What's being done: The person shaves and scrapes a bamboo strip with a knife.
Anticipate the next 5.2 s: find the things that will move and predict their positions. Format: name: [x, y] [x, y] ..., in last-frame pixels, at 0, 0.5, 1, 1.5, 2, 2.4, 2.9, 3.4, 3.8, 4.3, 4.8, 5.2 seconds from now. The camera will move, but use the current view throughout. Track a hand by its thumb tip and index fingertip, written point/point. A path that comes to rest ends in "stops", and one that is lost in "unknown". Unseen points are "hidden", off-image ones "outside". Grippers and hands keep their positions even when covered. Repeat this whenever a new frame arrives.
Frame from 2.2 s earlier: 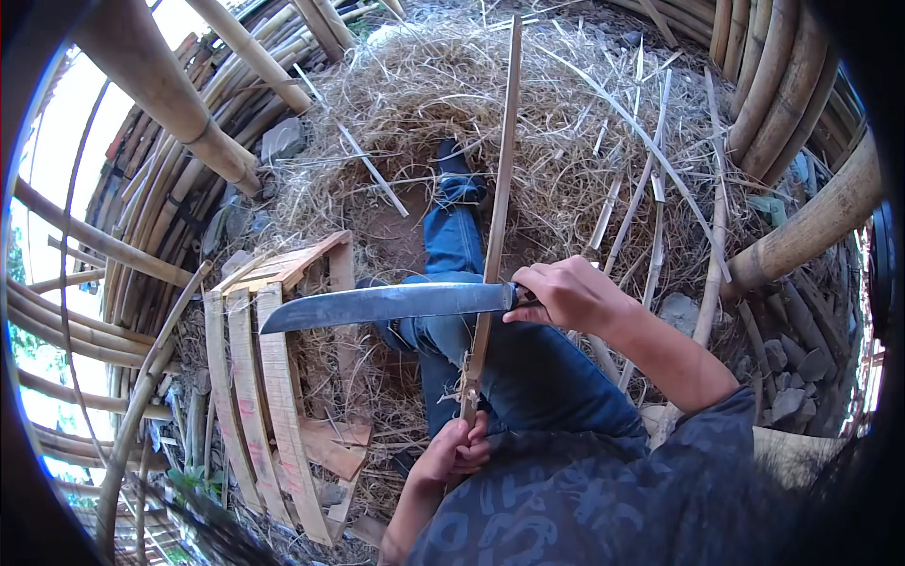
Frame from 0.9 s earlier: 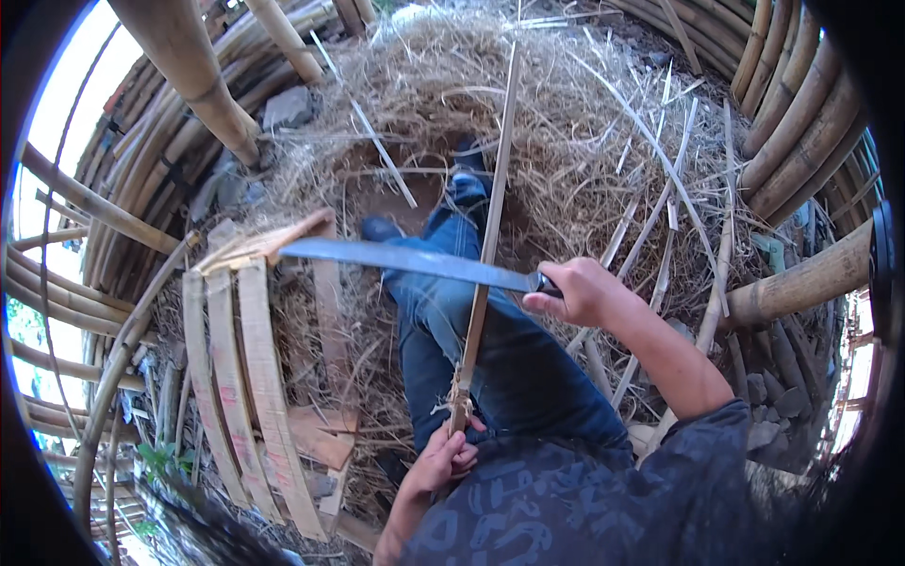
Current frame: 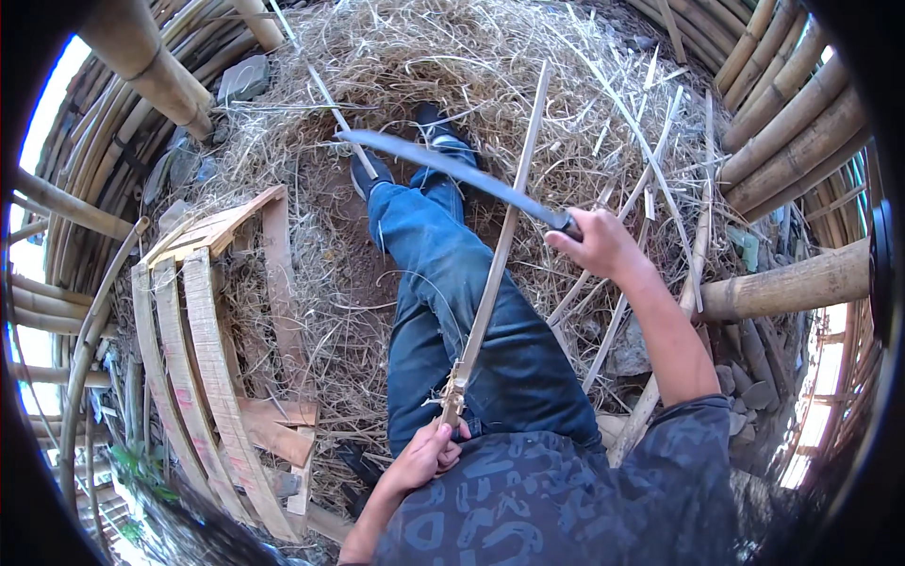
long machete knife with dark handle: [467, 173] [436, 243] [453, 210] [472, 176] [448, 213] [455, 217] [449, 213] [459, 210] [456, 210] [477, 174] [495, 143] [497, 145]
long thin bamboo strip: [498, 266] [489, 271] [487, 273] [487, 287] [492, 282] [490, 293] [493, 282] [495, 284] stops
left hand: [448, 422]/[466, 434] [435, 432]/[439, 448] [431, 438]/[432, 449] [432, 448]/[436, 452] [432, 446]/[435, 453] [436, 449]/[439, 448] [436, 445]/[438, 440] [434, 449]/[439, 452] stops
right hand: [546, 236]/[574, 236] [528, 272]/[561, 260] [532, 244]/[565, 239] [543, 214]/[569, 218] [530, 241]/[566, 240] [537, 232]/[569, 223] [531, 236]/[564, 226] [540, 230]/[572, 220] [538, 232]/[571, 223] [551, 202]/[578, 203] [556, 185]/[586, 189] [563, 183]/[594, 190]

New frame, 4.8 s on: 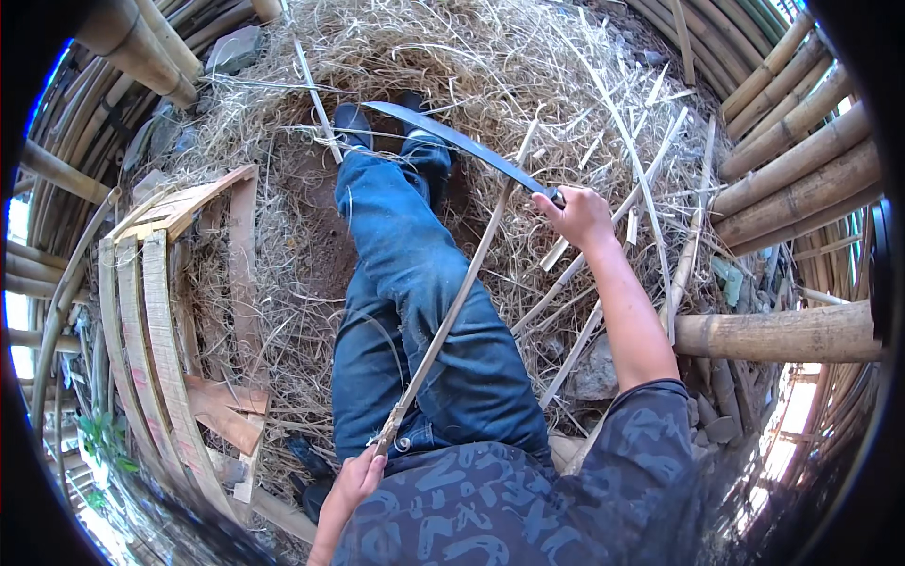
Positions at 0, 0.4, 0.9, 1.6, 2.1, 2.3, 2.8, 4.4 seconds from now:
long machete knife with dark handle: [470, 146] [472, 148] [464, 173] [425, 245] [448, 196] [419, 245] [455, 182] [442, 207]
long thin bamboo strip: [461, 294] [460, 292] [452, 305] [433, 333] [434, 329] [427, 328] [433, 327] [438, 324]
left hand: [379, 457]/[384, 457] [377, 457]/[383, 459] [358, 478]/[362, 479] [345, 498]/[346, 506] [348, 495]/[347, 506] [348, 497]/[347, 510] [349, 496]/[348, 507] [356, 491]/[360, 495]
right hand: [529, 199]/[563, 205] [537, 198]/[572, 207] [537, 223]/[573, 226] [512, 271]/[556, 263] [524, 251]/[561, 249] [501, 275]/[543, 264] [524, 236]/[562, 239] [525, 245]/[566, 237]

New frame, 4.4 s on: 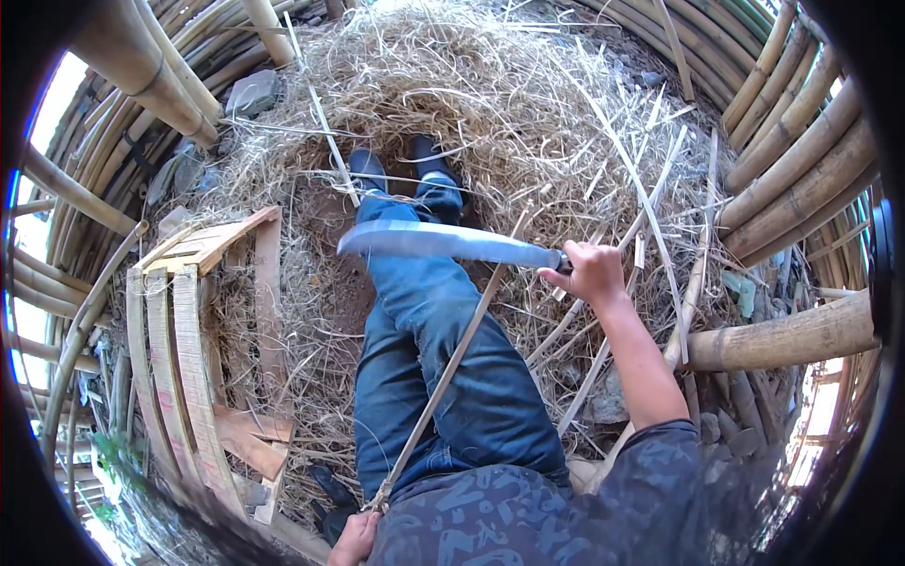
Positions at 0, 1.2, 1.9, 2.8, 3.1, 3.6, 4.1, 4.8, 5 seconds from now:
long machete knife with dark handle: [455, 242] [594, 259] [541, 247] [509, 261] [507, 260] [514, 263] stops
long thin bamboo strip: [458, 354] [476, 315] [447, 353] stops
left hand: [377, 513]/[381, 518] [390, 449]/[380, 457] [327, 493]/[324, 495] [338, 479]/[325, 482] [342, 476]/[318, 477] [344, 476]/[315, 474] [343, 475]/[314, 475] [343, 474]/[316, 472] [333, 480]/[318, 473]
right hand: [535, 273]/[574, 263] [578, 313]/[563, 342] [527, 331]/[539, 348] [526, 337]/[543, 345] [524, 339]/[542, 348] [530, 337]/[544, 348] stops

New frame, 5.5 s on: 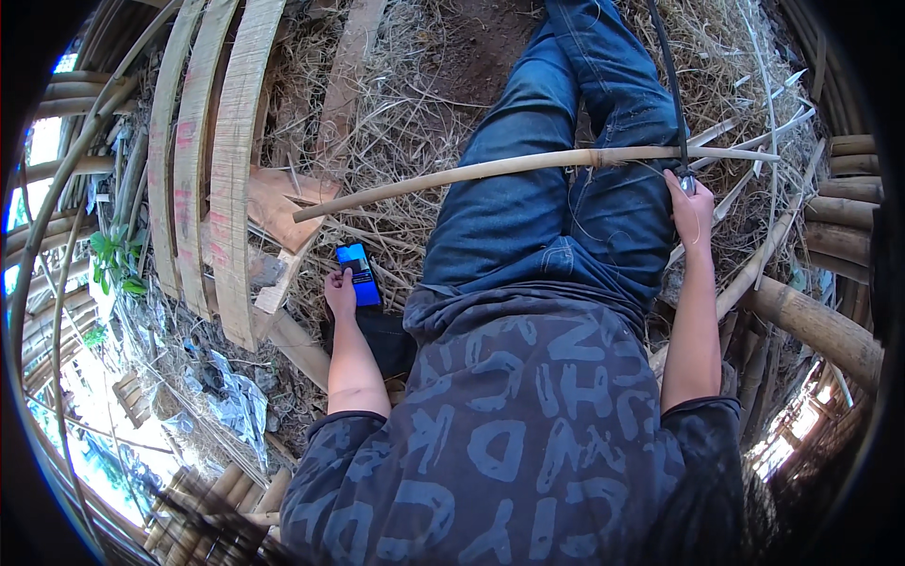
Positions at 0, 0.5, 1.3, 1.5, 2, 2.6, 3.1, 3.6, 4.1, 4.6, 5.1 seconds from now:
long machete knife with dark handle: [677, 99] [675, 95] [668, 95] [667, 94] [705, 109] [588, 83] [581, 96] [718, 107] [737, 94] [720, 104] [741, 77]
long thin bamboo strip: [552, 158] [552, 158] [552, 158] [566, 164] [567, 189] [569, 182] [569, 183] [569, 182] [565, 173] stops
left hand: [347, 268]/[341, 272] [341, 268]/[341, 271] [428, 215]/[410, 210] [468, 181]/[441, 149] [453, 227]/[438, 225] [469, 215]/[446, 228] [472, 224]/[450, 237] [444, 227]/[424, 238] [439, 224]/[415, 234] [448, 226]/[423, 233] [440, 221]/[415, 230]
right hand: [666, 169]/[671, 193] [666, 168]/[672, 192] [659, 172]/[665, 190] [657, 178]/[663, 198] [693, 179]/[677, 200] [641, 181]/[662, 196] [633, 179]/[662, 193] [703, 168]/[707, 165] [733, 143]/[737, 149] [721, 167]/[724, 168] [737, 128]/[748, 135]

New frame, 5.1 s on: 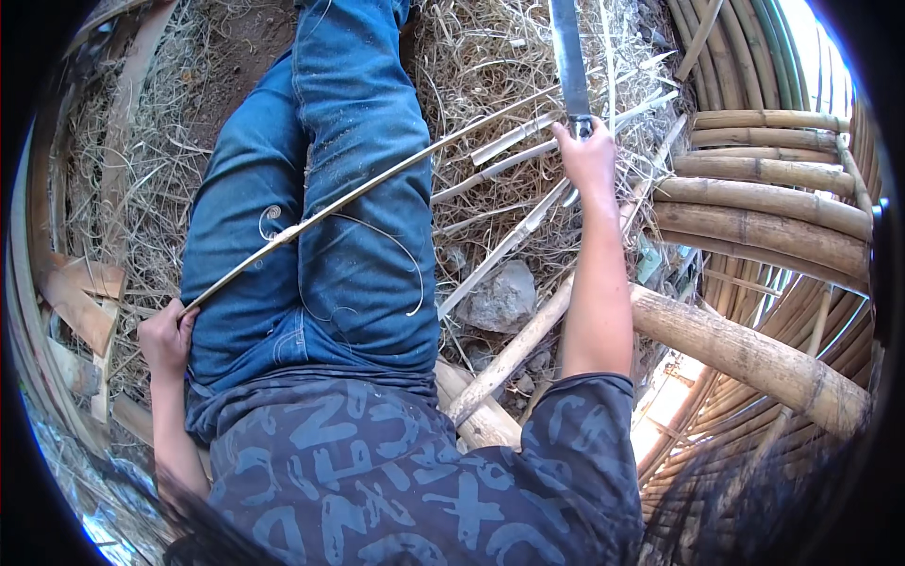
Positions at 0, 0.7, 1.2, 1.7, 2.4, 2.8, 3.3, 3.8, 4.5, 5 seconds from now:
long machete knife with dark handle: [570, 64] [546, 71] [500, 88] [535, 61] [476, 86] [471, 87] [472, 93] [422, 111] [471, 100] [421, 116]
long thin bamboo strip: [346, 200] [343, 188] [336, 187] [352, 187] [344, 189] [347, 187] [338, 189] stops
right hand: [555, 126]/[573, 132] [547, 143]/[550, 135] [505, 167]/[511, 154] [530, 144]/[535, 135] [491, 184]/[496, 168] [495, 184]/[500, 164] [473, 179]/[481, 162] [449, 202]/[460, 184] [474, 183]/[486, 167] [439, 202]/[447, 182]

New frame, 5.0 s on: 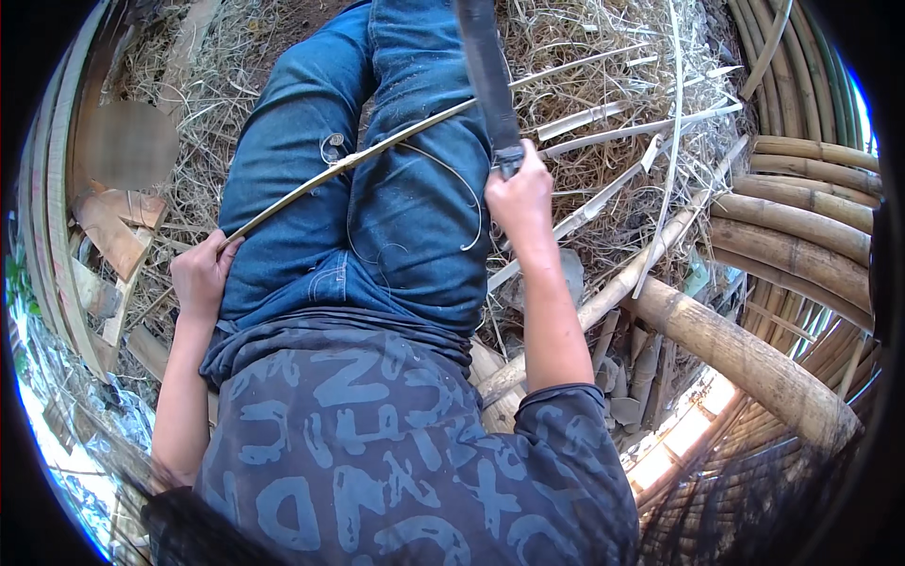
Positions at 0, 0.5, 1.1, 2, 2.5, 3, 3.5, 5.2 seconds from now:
long machete knife with dark handle: [489, 82] [472, 80] [513, 84] [482, 141] [390, 75] [379, 72] [365, 76] [309, 82]
long thin bamboo strip: [393, 140] [390, 141] [387, 150] [389, 139] [378, 158] [363, 180] [351, 181] [312, 216]
left hand: [237, 238]/[219, 249] [233, 236]/[217, 246] [227, 248]/[212, 248] [226, 250]/[216, 247] [236, 290]/[220, 290] [248, 315]/[239, 318] [230, 317]/[221, 321] [201, 380]/[196, 386]
right hand: [500, 169]/[509, 151] [490, 167]/[504, 143] [504, 157]/[518, 146] [480, 182]/[513, 170] [452, 184]/[487, 171] [444, 176]/[478, 171] [436, 177]/[470, 163] [397, 181]/[439, 174]

